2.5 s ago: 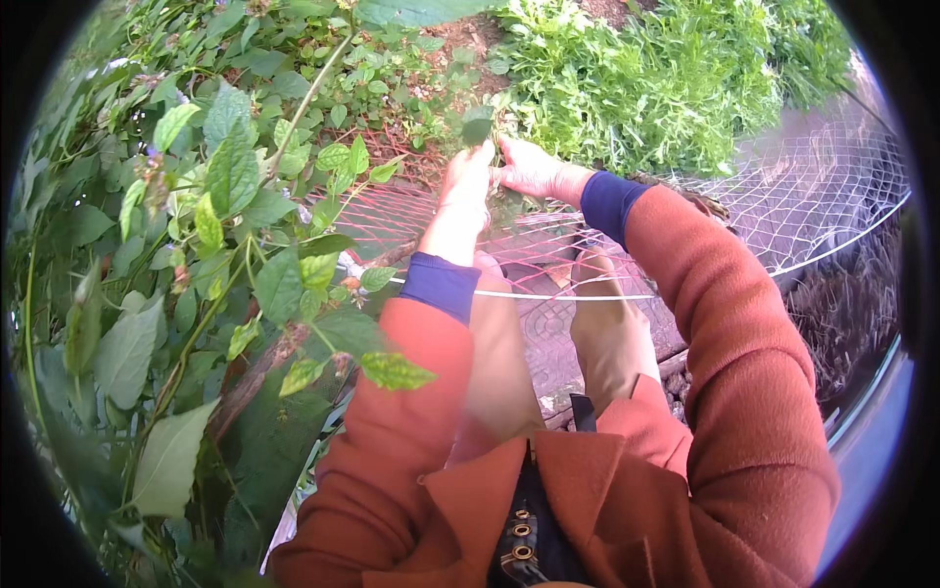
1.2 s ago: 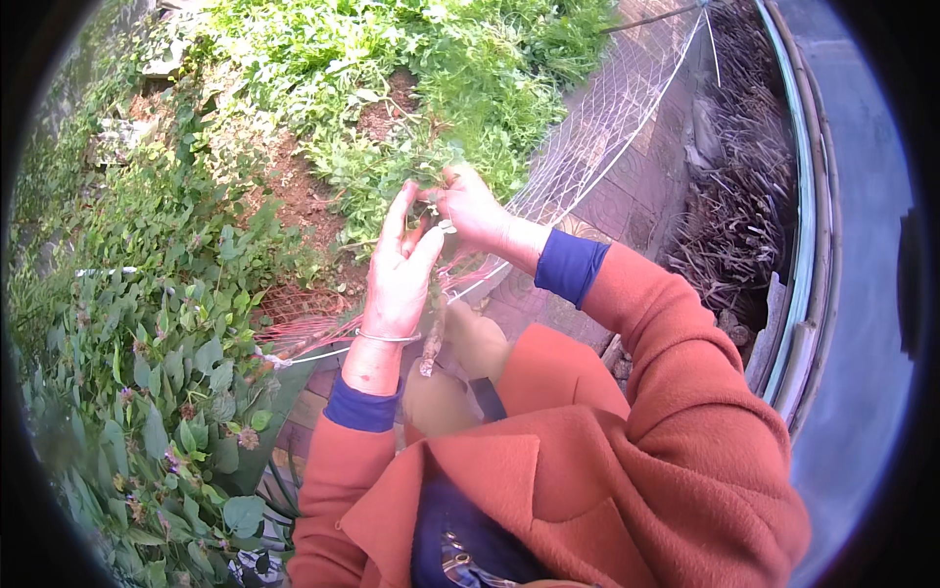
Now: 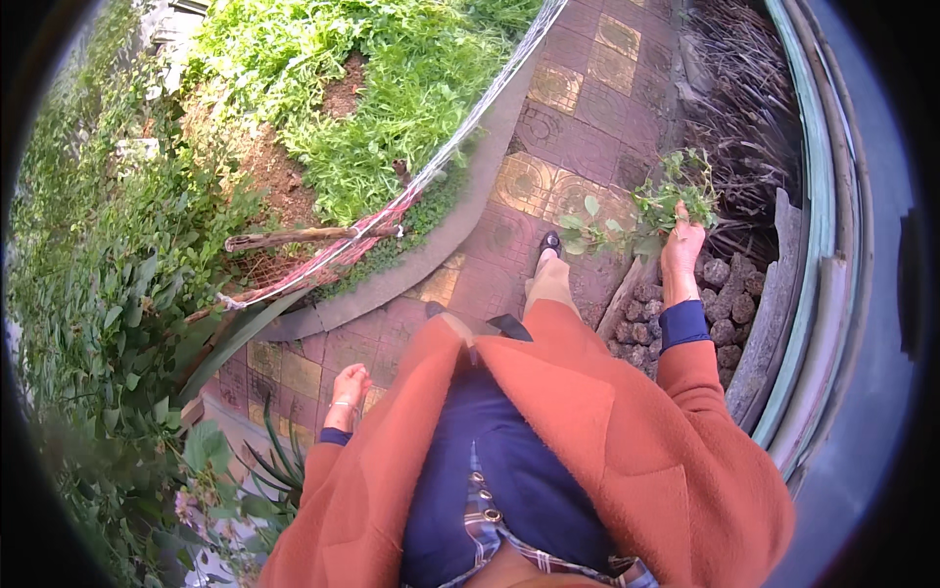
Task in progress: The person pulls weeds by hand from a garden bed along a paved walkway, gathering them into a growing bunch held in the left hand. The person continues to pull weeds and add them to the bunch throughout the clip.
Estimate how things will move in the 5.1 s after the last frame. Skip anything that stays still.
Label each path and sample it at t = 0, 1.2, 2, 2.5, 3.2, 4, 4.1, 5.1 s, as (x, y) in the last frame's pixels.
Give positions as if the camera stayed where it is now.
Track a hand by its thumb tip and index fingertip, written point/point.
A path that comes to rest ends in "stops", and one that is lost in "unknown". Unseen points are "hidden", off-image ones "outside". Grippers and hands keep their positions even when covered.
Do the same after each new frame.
bunch of leafy green weeds: (668, 201) (485, 213) (467, 248) (465, 272) (448, 296) (453, 304) stops
left hand: (362, 368)/(364, 365) (515, 215)/(507, 208) (477, 245)/(481, 238) (466, 264)/(466, 253) (459, 275)/(454, 277) (458, 293)/(460, 291) stops
right hand: (680, 201)/(676, 204) (511, 239)/(508, 239) (503, 247)/(481, 249) (436, 244)/(438, 249) (450, 283)/(446, 275) (381, 254)/(378, 241) (381, 252)/(380, 241) (376, 245)/(375, 237)

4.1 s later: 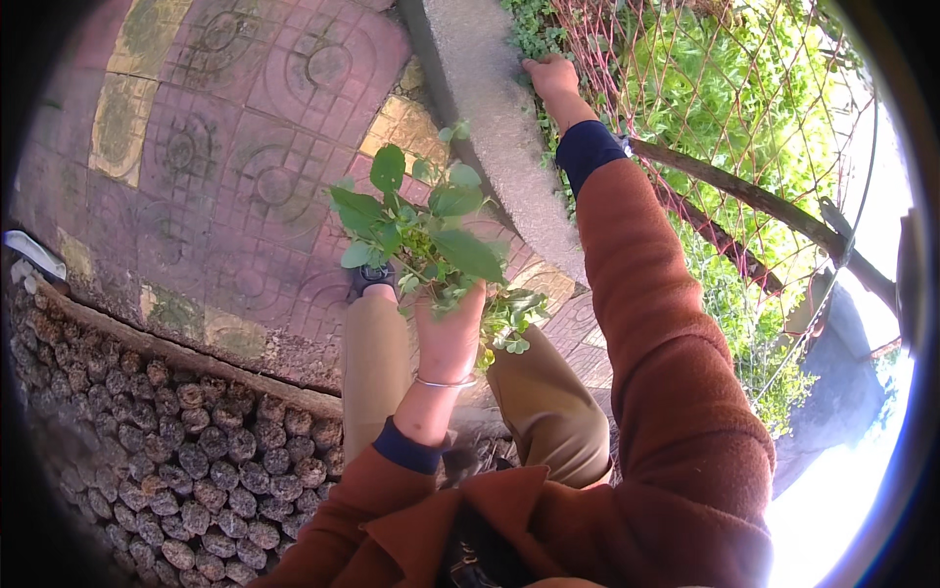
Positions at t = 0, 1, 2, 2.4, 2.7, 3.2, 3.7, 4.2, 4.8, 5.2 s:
bunch of leafy green weeds: (436, 245) (429, 237) (441, 241) (433, 237) (443, 233) (437, 231) (432, 235) (439, 222) (464, 222) (438, 212)
left hand: (483, 285)/(462, 268) (476, 282)/(467, 267) (491, 281)/(481, 265) (485, 275)/(473, 260) (492, 274)/(477, 258) (483, 278)/(469, 258) (483, 269)/(462, 244) (409, 241)/(469, 225) (470, 255)/(490, 243) (448, 242)/(462, 238)
right hand: (523, 62)/(536, 65) (534, 55)/(543, 58) (527, 53)/(536, 56) (529, 51)/(530, 64) (555, 44)/(553, 50) (580, 11)/(582, 9) (612, 26)/(603, 27) (466, 277)/(464, 258) (537, 304)/(510, 243) (516, 1)/outside

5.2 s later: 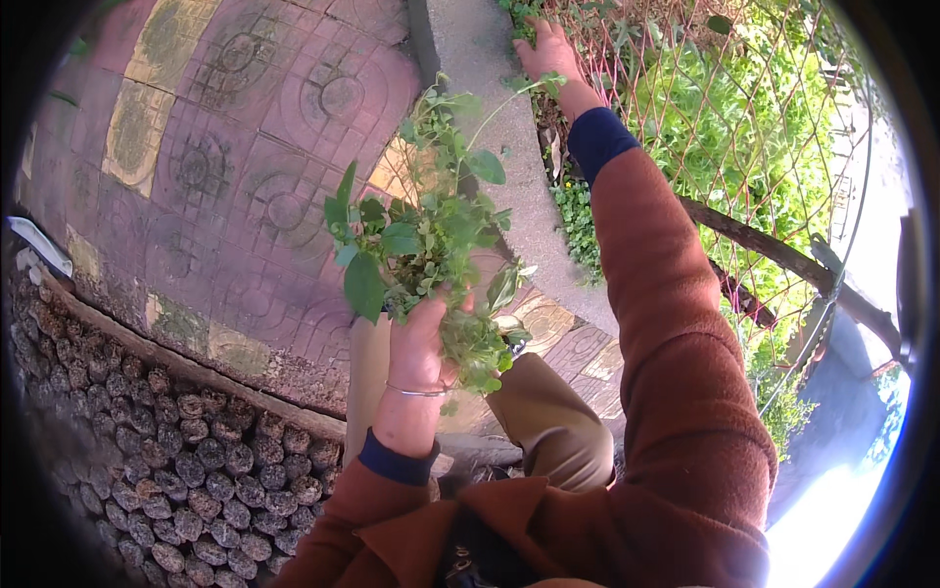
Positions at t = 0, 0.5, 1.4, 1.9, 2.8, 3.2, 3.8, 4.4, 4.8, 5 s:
left hand: (447, 282)/(461, 277) (440, 269)/(452, 271) (441, 266)/(457, 270) (443, 261)/(463, 271) (447, 273)/(456, 264) (457, 279)/(470, 272) (460, 290)/(468, 264) (466, 293)/(472, 272) (456, 283)/(473, 285) (453, 281)/(469, 282)
right hand: (519, 38)/(533, 22) (517, 38)/(533, 28) (527, 58)/(538, 48) (541, 139)/(551, 136) (529, 98)/(542, 101) (542, 85)/(557, 80) (541, 91)/(554, 85) (540, 83)/(552, 77) (540, 99)/(553, 94) (538, 102)/(547, 103)

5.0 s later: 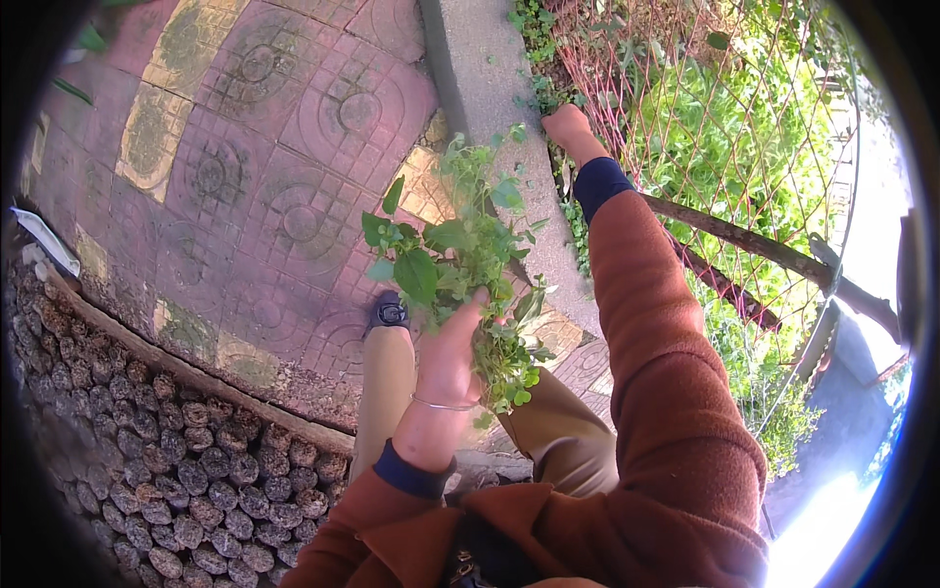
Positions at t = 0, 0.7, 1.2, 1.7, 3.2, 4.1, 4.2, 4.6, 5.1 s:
bunch of leafy green weeds: (467, 265) (473, 263) (485, 267) (475, 282) (516, 322) (522, 322) stops
left hand: (474, 288)/(489, 289) (482, 283)/(495, 284) (493, 288)/(506, 291) (492, 305)/(495, 290) (523, 341)/(538, 337) (533, 338)/(543, 336) stops
right hand: (549, 120)/(557, 121) (548, 113)/(554, 115) (574, 124)/(591, 124) (619, 156)/(619, 150) (578, 207)/(580, 202) (608, 259)/(606, 247) (614, 263)/(612, 244) (600, 249)/(608, 235) (580, 262)/(584, 243)

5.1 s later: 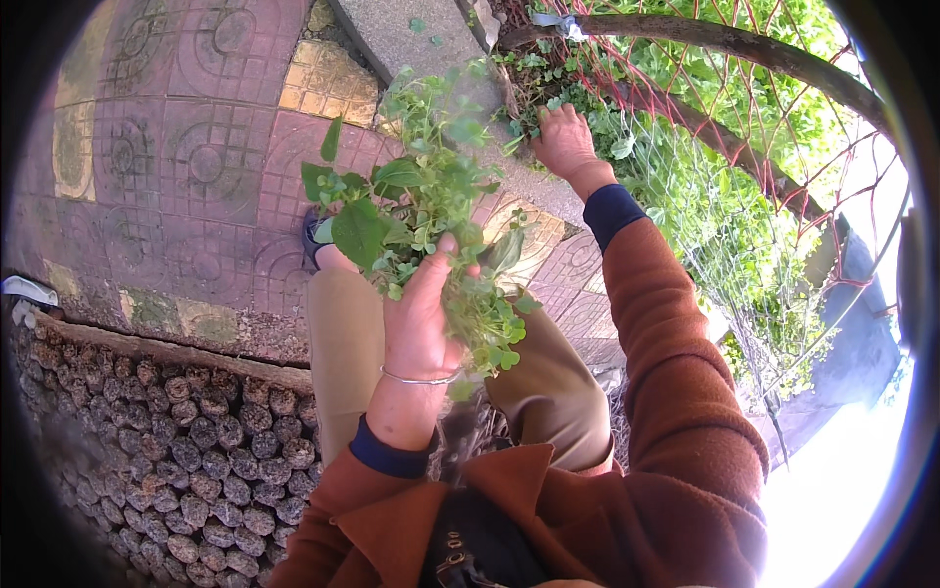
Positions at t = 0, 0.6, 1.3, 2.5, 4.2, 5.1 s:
left hand: (445, 239)/(458, 231) (438, 239)/(456, 232) (443, 237)/(466, 236) (448, 231)/(464, 240) (437, 241)/(456, 247) (432, 244)/(445, 248)
right hand: (541, 136)/(542, 113) (548, 105)/(557, 98) (554, 105)/(557, 98) (632, 171)/(633, 157) (547, 129)/(561, 105) (547, 124)/(551, 108)

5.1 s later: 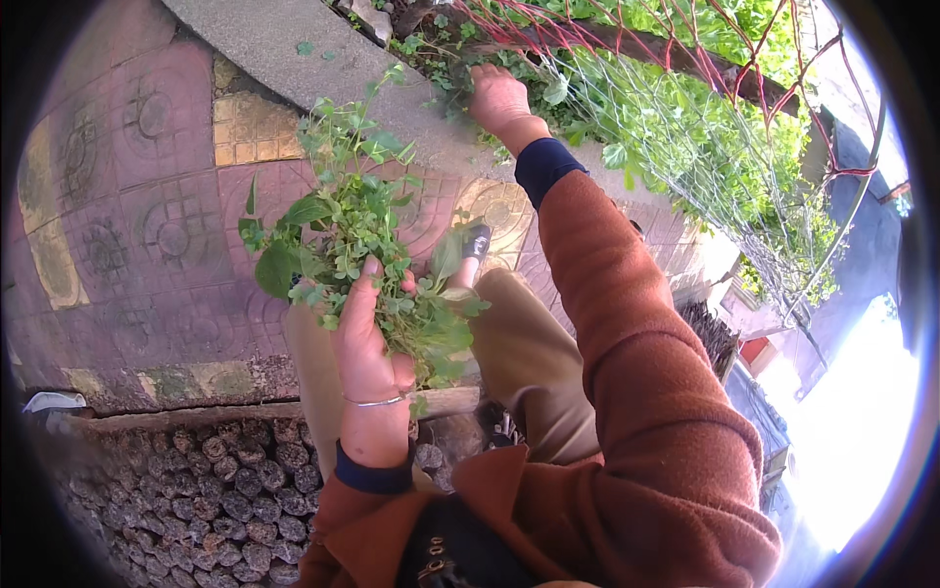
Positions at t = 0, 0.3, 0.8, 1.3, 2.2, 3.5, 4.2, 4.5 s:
bunch of leafy green weeds: (357, 238) (358, 239) (343, 238) (341, 241) (347, 246) (382, 222) (381, 226) (364, 228)
left hand: (364, 261)/(382, 259) (364, 258)/(386, 256) (350, 259)/(373, 257) (344, 261)/(372, 257) (360, 270)/(385, 268) (392, 241)/(417, 240) (393, 242)/(413, 238) (386, 247)/(391, 228)
right hand: (480, 95)/(478, 78) (488, 106)/(478, 93) (492, 108)/(488, 98) (481, 98)/(500, 95) (481, 95)/(483, 90) (514, 125)/(508, 95) (543, 98)/(527, 98) (508, 125)/(503, 101)

